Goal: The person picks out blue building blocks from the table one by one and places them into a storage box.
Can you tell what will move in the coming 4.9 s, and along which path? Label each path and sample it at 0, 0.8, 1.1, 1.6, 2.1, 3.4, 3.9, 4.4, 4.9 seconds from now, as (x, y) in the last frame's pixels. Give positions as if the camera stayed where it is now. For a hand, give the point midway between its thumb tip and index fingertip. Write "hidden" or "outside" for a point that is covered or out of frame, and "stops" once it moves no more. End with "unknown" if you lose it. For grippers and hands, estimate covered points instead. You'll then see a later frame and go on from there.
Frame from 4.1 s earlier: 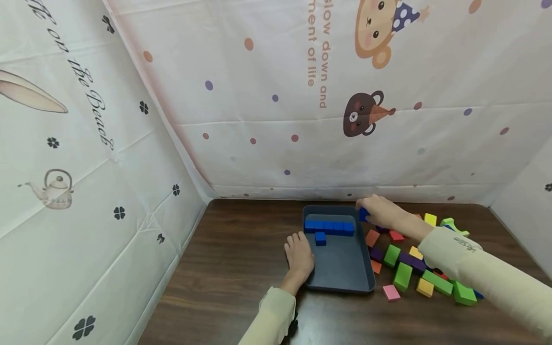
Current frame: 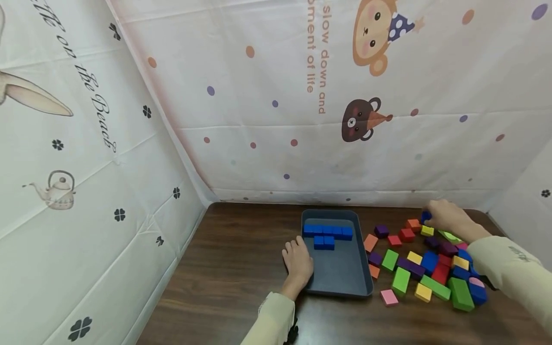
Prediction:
blue cube block: (426, 217) (366, 223) (352, 229) (339, 243) stops
blue cube block: (430, 258) (430, 258) (430, 258) (430, 258) (430, 258) hidden (428, 253) (417, 243) (407, 232)
right hand: (430, 221) (368, 225) (354, 233) (342, 245) (343, 245) unknown

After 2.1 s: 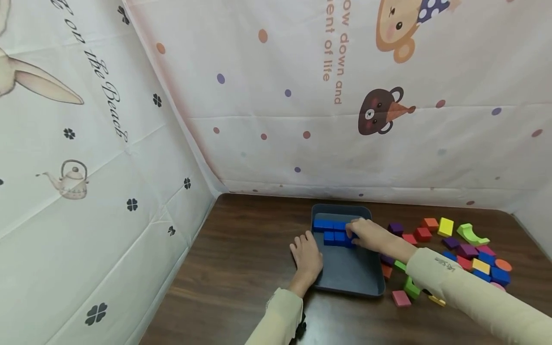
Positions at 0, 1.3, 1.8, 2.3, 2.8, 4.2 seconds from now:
blue cube block: (448, 256) hidden (446, 256) (435, 244) (424, 233) (361, 245)

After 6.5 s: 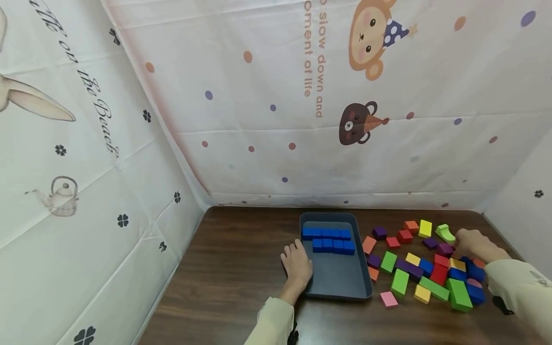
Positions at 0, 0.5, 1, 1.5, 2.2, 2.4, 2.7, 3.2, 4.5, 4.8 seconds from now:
blue cube block: hidden hidden (429, 228) (380, 219) (337, 233) (332, 240) (328, 254) stops

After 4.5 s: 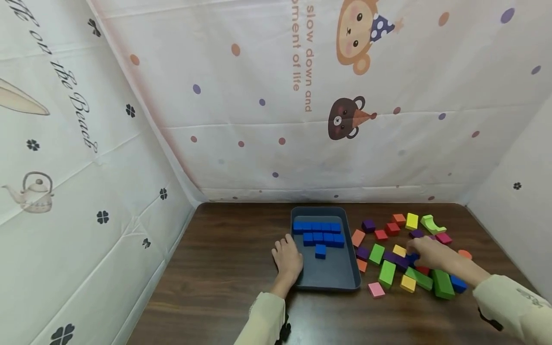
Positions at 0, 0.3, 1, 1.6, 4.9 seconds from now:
blue cube block: (412, 259) (411, 257) (397, 234) (347, 240) (330, 256)
right hand: (416, 262) (413, 262) (403, 238) (348, 245) unknown

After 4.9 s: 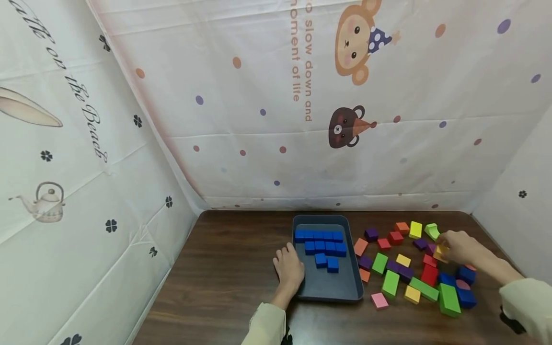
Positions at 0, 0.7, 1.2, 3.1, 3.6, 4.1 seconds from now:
yellow square block: hidden (391, 240) (361, 237) (361, 243) stops

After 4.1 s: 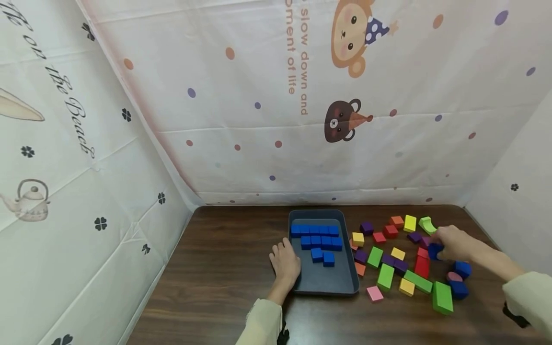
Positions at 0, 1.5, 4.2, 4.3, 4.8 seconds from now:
large blue block: (462, 269) (462, 269) (423, 241) (415, 240) (379, 238)

